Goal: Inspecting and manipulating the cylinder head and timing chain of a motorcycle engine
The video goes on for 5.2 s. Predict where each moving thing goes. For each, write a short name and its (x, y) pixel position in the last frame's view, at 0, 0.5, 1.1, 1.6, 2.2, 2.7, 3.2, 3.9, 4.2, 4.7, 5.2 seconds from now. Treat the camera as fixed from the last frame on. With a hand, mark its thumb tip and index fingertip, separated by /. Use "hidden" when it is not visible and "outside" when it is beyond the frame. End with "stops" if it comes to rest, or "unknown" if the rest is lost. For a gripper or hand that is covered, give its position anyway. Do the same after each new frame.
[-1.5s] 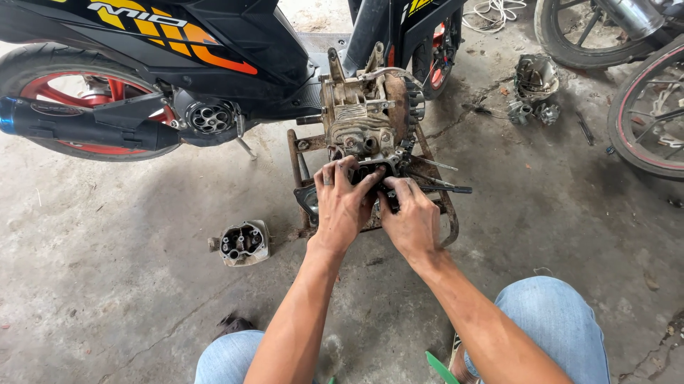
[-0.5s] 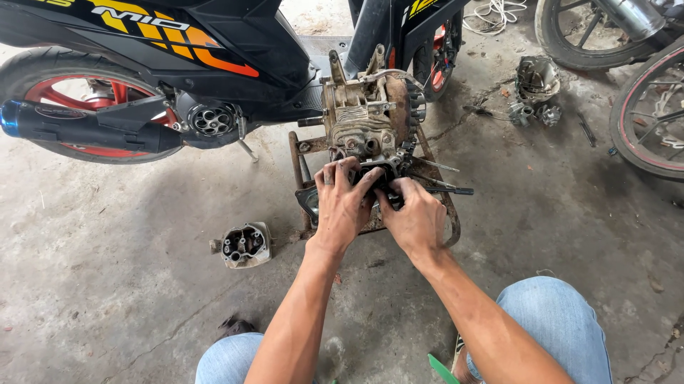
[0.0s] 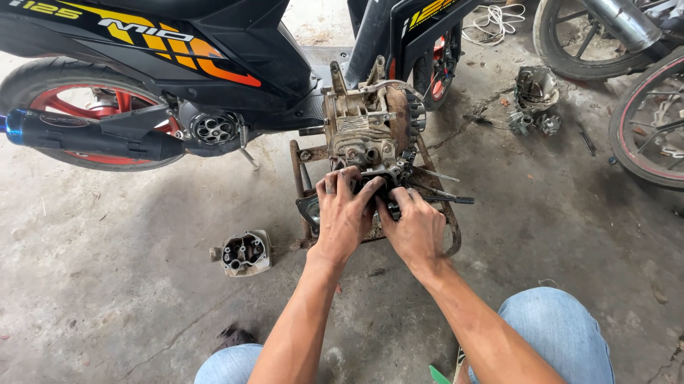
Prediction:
left hand: (365, 204)/(382, 180) (360, 205)/(383, 179) (365, 204)/(382, 182) (366, 204)/(382, 180) (377, 195)/(380, 194) (377, 196)/(379, 191) (373, 195)/(375, 191) (368, 199)/(381, 183) (370, 201)/(380, 183) (373, 203)/(381, 187) (367, 205)/(381, 187)

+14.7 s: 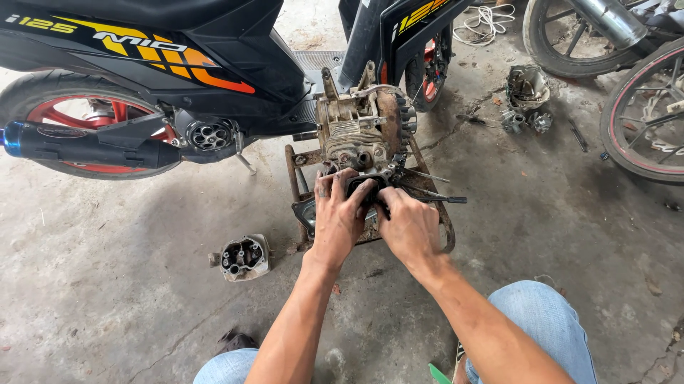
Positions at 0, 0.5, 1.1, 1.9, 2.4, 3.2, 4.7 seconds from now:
left hand: (360, 207)/(374, 181) (350, 205)/(374, 178) (361, 204)/(372, 194) stops

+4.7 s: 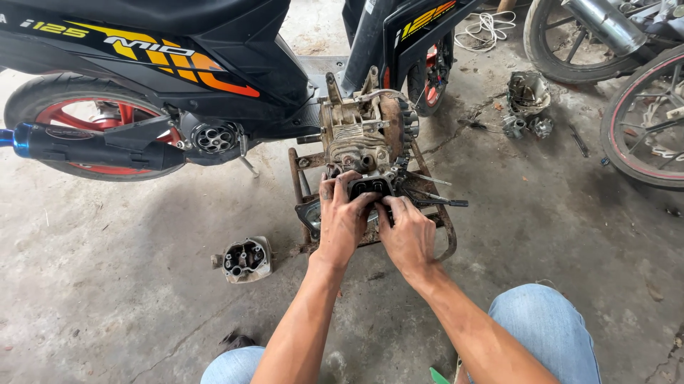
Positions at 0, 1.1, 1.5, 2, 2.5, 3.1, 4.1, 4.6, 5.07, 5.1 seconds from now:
small dark metal rocker arm: (387, 211) (385, 211) (387, 212) (386, 212) (375, 194) (373, 191) (375, 190) (375, 189) (378, 195) (378, 195)
left hand: (369, 203)/(377, 197) (366, 203)/(379, 196) (371, 203)/(378, 197) (368, 208)/(377, 196) (356, 211)/(365, 182) (360, 208)/(367, 182) (359, 207)/(366, 182) (361, 206)/(367, 181) (356, 210)/(362, 190) (358, 210)/(362, 192)
right hand: (378, 206)/(384, 204) (379, 207)/(384, 205) (379, 205)/(386, 203) (379, 206)/(384, 205) (367, 207)/(367, 202) (369, 205)/(370, 199) (368, 204)/(372, 197) (367, 203)/(371, 197) (378, 208)/(386, 192) (379, 209)/(388, 193)

